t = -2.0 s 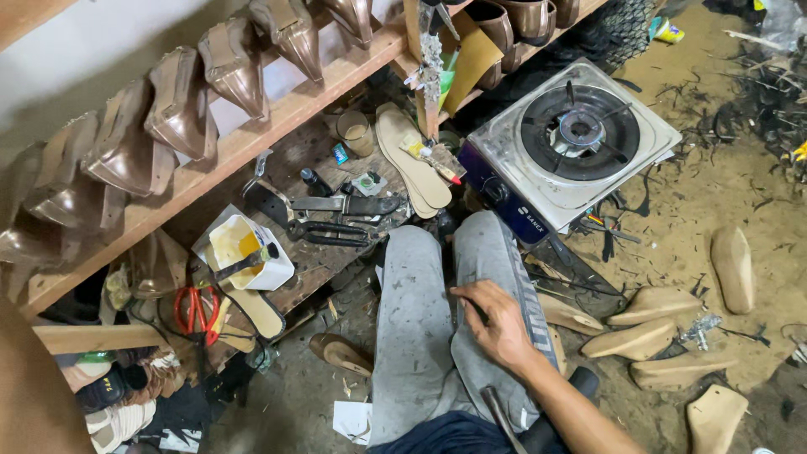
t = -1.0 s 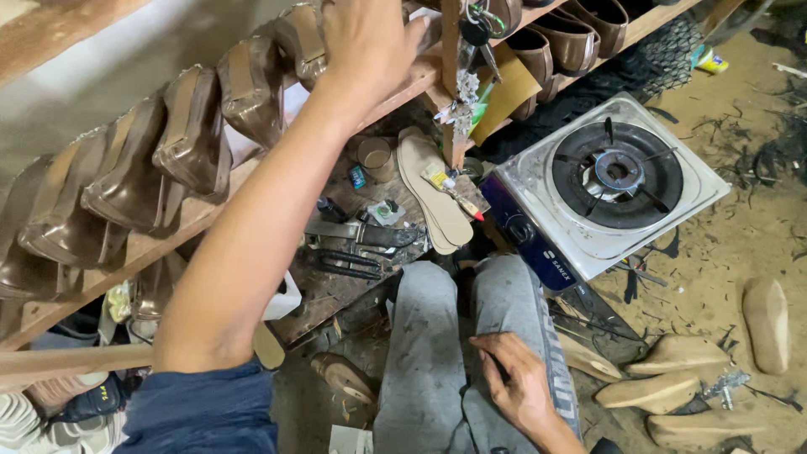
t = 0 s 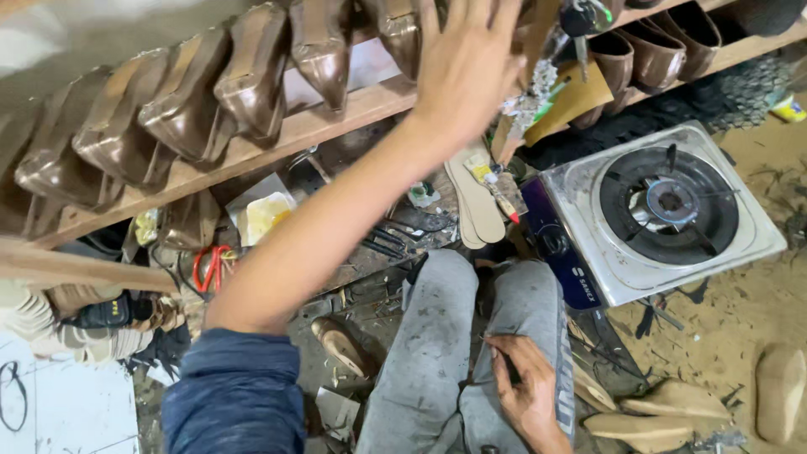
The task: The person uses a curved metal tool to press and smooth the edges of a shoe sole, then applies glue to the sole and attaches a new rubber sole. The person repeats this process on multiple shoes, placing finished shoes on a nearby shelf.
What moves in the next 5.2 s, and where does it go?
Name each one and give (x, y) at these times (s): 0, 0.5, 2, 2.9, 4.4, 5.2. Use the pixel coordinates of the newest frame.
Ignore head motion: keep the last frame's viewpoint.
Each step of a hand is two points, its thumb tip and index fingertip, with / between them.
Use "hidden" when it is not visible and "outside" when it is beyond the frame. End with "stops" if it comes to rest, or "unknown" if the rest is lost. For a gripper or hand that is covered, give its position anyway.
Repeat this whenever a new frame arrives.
bronze shoe with black heel on a wooden last: (343, 347) (343, 347) (343, 347) (343, 347) (349, 361) (470, 313)
left hand: (520, 56)/outside (448, 354)/(438, 310) (198, 204)/(150, 202) (171, 178)/(132, 141) (342, 383)/(345, 385) (459, 445)/(400, 319)
right hand: (496, 353)/(492, 341) (480, 340)/(474, 328) (473, 337)/(465, 326) (469, 340)/(463, 329) (493, 354)/(488, 346) (510, 300)/(482, 275)

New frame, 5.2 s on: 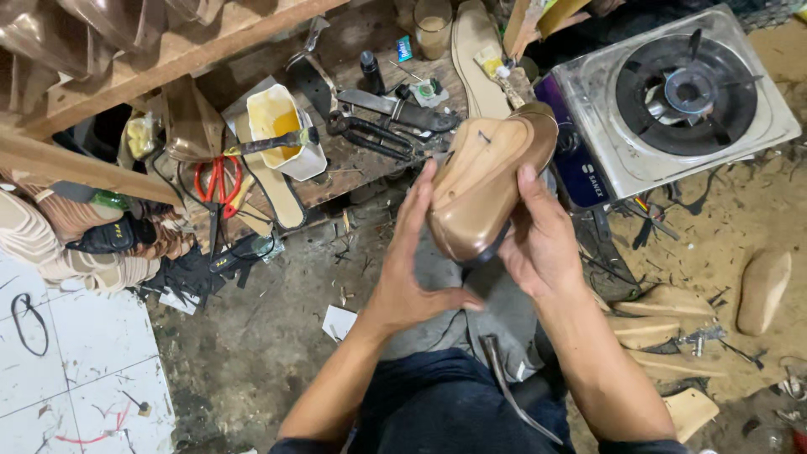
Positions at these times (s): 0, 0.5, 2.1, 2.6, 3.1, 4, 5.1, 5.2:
bronze shoe with black heel on a wooden last: (489, 183) (509, 226) hidden hidden hidden hidden hidden hidden
soleless bronze shoe on a wooden last: hidden hidden hidden hidden hidden hidden (736, 143) (761, 123)
left hand: (479, 302)/(421, 182) (531, 275)/(517, 170) unknown
right hand: (528, 173)/(498, 157) (535, 188)/(509, 180) (480, 216)/(475, 198) (492, 222)/(485, 205) (496, 219)/(490, 204) (486, 218)/(480, 205) (726, 159)/(775, 114) (721, 143)/(792, 86)

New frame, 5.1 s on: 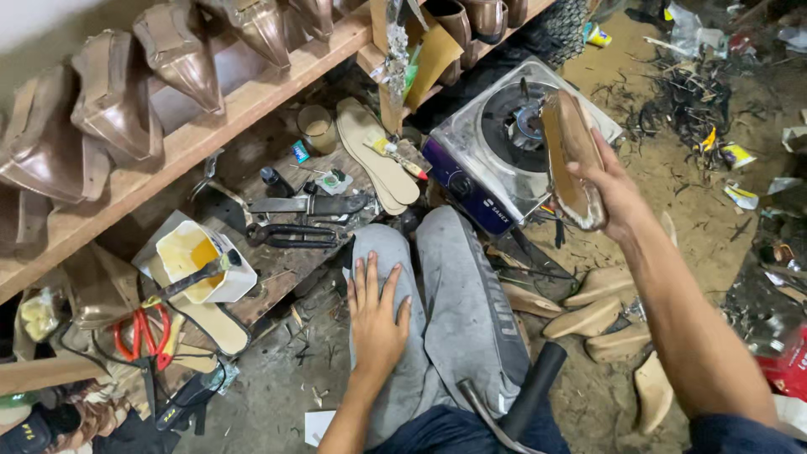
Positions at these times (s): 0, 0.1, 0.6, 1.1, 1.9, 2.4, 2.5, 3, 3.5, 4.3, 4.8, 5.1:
soleless bronze shoe on a wooden last: (574, 158) (585, 137) (565, 114) (458, 268) (427, 257) (430, 255) (431, 256) (423, 260) (430, 254) (413, 258) (413, 270) (413, 267)
curved metal hammer with black handle: (508, 416) (508, 416) (508, 416) (508, 416) (490, 307) (402, 287) (431, 277) (472, 296) (403, 280) (497, 277) (537, 288) (548, 278)
left hand: (406, 299)/(396, 264) (406, 299)/(397, 266) (403, 298)/(393, 267) (431, 252)/(376, 203) (404, 254)/(361, 237) (404, 255)/(362, 237) (403, 259)/(362, 239) (399, 259)/(358, 241) (398, 258)/(359, 241) (379, 257)/(341, 242) (371, 267)/(337, 251) (369, 264)/(335, 248)
right hand: (571, 172)/(589, 130) (566, 159)/(591, 107) (560, 163)/(570, 105) (508, 276)/(467, 240) (486, 336)/(482, 312) (419, 306)/(423, 284) (439, 307)/(445, 290) (435, 309)/(430, 290) (418, 299)/(424, 292) (478, 300)/(483, 289) (524, 313)/(523, 320) (526, 303)/(526, 309)

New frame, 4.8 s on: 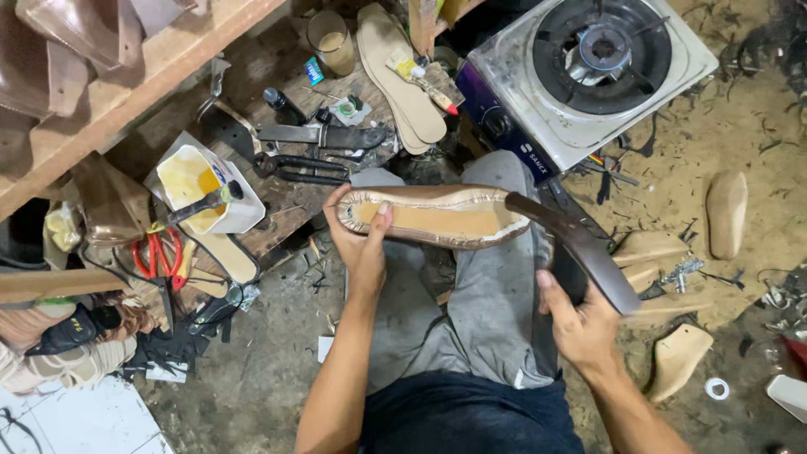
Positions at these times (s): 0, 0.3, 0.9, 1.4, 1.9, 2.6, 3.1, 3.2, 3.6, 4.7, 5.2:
soleless bronze shoe on a wooden last: (432, 216) (433, 212) (442, 202) (472, 199) (445, 238) (458, 248) (441, 237) (428, 226) (429, 235) (436, 234) (424, 229)
curved metal hammer with black handle: (574, 256) (591, 250) (537, 296) (479, 397) stops
left hand: (386, 209)/(350, 187) (384, 205)/(348, 184) (397, 201)/(356, 175) (477, 243)/(461, 181) (423, 219)/(431, 195) (440, 228)/(442, 213) (422, 254)/(408, 215) (421, 251)/(393, 201) (431, 267)/(408, 214) (441, 264)/(417, 215) (425, 258)/(402, 210)
right hand: (552, 277)/(550, 284) (557, 267)/(555, 272) (546, 298)/(545, 296) (547, 272)/(545, 262) (439, 222)/(424, 185) (459, 217)/(428, 203) (475, 249)/(483, 210) (448, 242)/(455, 206) (449, 262)/(418, 206) (455, 252)/(431, 212) (438, 247)/(419, 205)

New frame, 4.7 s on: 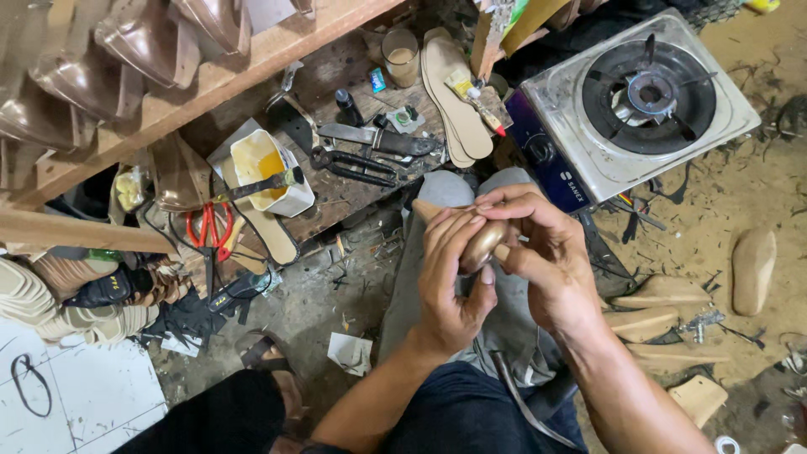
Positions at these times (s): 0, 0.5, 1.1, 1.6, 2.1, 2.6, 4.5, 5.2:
soleless bronze shoe on a wooden last: (479, 242) (470, 236) (489, 237) (479, 266) (475, 272) (473, 277) (495, 260) (490, 266)
left hand: (491, 265)/(476, 218) (478, 258)/(463, 212) (467, 223)/(468, 184) (329, 238)/(310, 221) (461, 197)/(471, 185) (467, 204)/(482, 193) (460, 225)/(488, 213) (480, 217)/(477, 181)
right hand: (504, 257)/(488, 217) (491, 249)/(479, 209) (542, 217)/(539, 185) (517, 237)/(515, 228) stops

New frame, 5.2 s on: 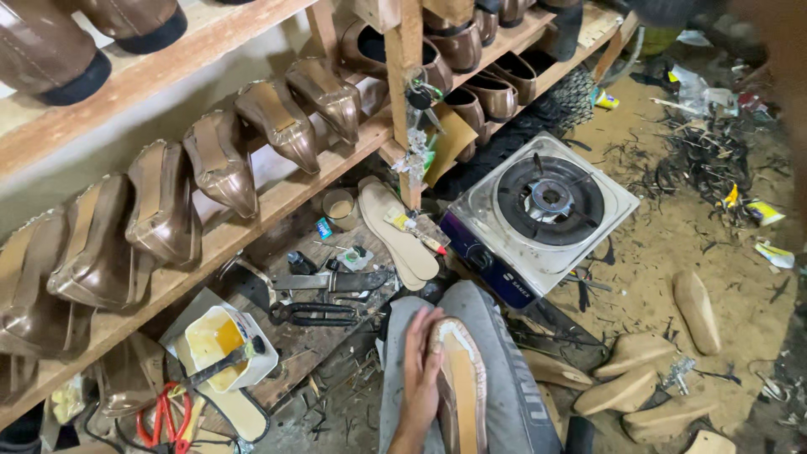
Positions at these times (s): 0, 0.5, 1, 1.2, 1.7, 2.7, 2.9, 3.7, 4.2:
soleless bronze shoe on a wooden last: (460, 388) (468, 424) (468, 424) (468, 424) (468, 424) (468, 424) (468, 424) (468, 424) (464, 408)
black rubber sole with grid pattern: hidden (461, 286) (451, 274) (456, 272) (464, 273) (461, 270) (446, 290) (368, 266) (357, 281)
bunch of black rubber soles: hidden (460, 266) (458, 257) (472, 253) (538, 242) (474, 254) (528, 262) (595, 168) hidden
left hand: (438, 342)/(427, 306) (456, 294)/(446, 253) (459, 289)/(453, 255) (460, 278)/(453, 244) (429, 267)/(454, 241) (454, 273)/(451, 240) (430, 282)/(434, 256) (353, 278)/(347, 254) (458, 378)/(441, 338)

